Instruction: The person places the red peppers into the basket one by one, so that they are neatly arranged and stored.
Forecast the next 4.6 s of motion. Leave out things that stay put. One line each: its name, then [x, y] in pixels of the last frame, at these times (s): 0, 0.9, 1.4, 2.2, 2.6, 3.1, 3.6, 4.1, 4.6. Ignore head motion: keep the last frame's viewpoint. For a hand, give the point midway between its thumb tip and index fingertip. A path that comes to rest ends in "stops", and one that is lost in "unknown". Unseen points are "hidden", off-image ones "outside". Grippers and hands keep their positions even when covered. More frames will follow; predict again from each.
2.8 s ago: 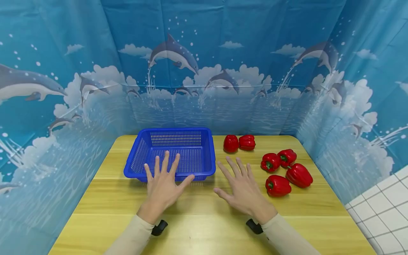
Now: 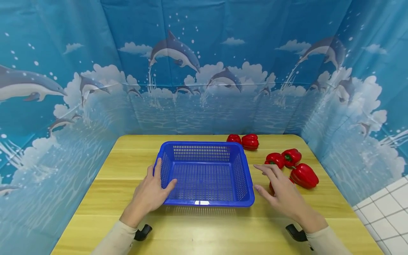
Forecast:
red bell pepper: [275, 188] [275, 188] [285, 188] [275, 177] [265, 165] [240, 150] [211, 147] [189, 153] [180, 157]
right hand: [261, 176] [280, 188] [281, 188] [276, 177] [267, 162] [242, 148] [213, 147] [192, 153] [184, 157]

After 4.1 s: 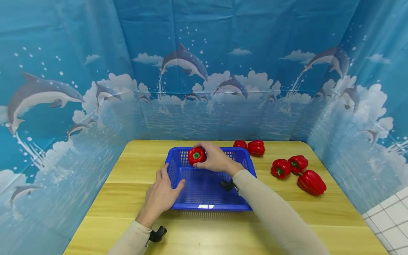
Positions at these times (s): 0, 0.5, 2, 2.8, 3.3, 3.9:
red bell pepper: [197, 157] [188, 161] [184, 166] stops
right hand: [199, 157] [191, 160] [194, 162] [222, 153] [252, 149] [277, 161]

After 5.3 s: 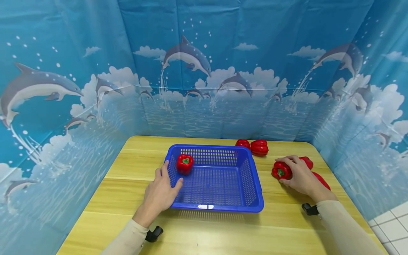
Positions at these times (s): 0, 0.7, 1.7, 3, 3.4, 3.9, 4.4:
red bell pepper: [282, 171] [279, 169] [273, 163] [255, 153] [247, 155] [234, 151] [223, 151]
right hand: [283, 171] [282, 169] [277, 163] [256, 153] [247, 154] [238, 151] [226, 152]

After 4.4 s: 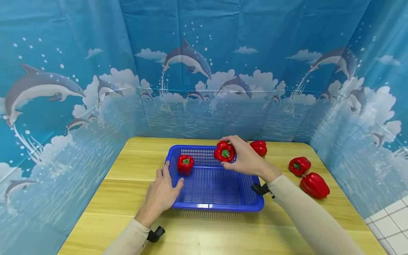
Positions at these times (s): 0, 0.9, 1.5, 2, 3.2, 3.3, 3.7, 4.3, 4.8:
red bell pepper: [224, 152] [209, 156] [205, 160] [202, 163] stops
right hand: [227, 153] [212, 156] [208, 161] [207, 163] [209, 163] [209, 163] [213, 162] [229, 160] [253, 161]

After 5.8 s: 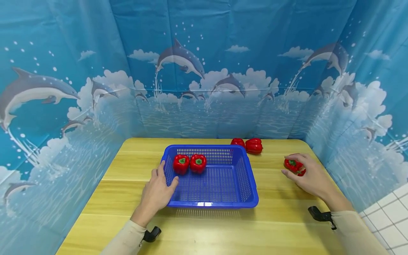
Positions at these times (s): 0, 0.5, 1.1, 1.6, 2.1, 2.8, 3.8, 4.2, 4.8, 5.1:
red bell pepper: [309, 180] [309, 180] [309, 180] [308, 179] [308, 180] [305, 177] [291, 173] [284, 173] [272, 169] [266, 167]
right hand: [289, 165] [300, 169] [305, 174] [307, 176] [308, 176] [305, 173] [292, 170] [285, 170] [275, 166] [270, 165]

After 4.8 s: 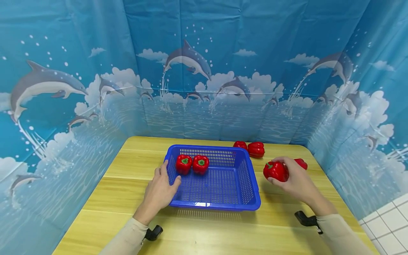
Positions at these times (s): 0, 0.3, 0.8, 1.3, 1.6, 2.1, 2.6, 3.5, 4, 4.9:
red bell pepper: [276, 172] [271, 169] [262, 165] [255, 160] [246, 158] [233, 156] [224, 157] [218, 164] stops
right hand: [277, 170] [272, 168] [266, 163] [257, 159] [249, 159] [238, 156] [229, 156] [223, 165] [224, 165] [231, 158]

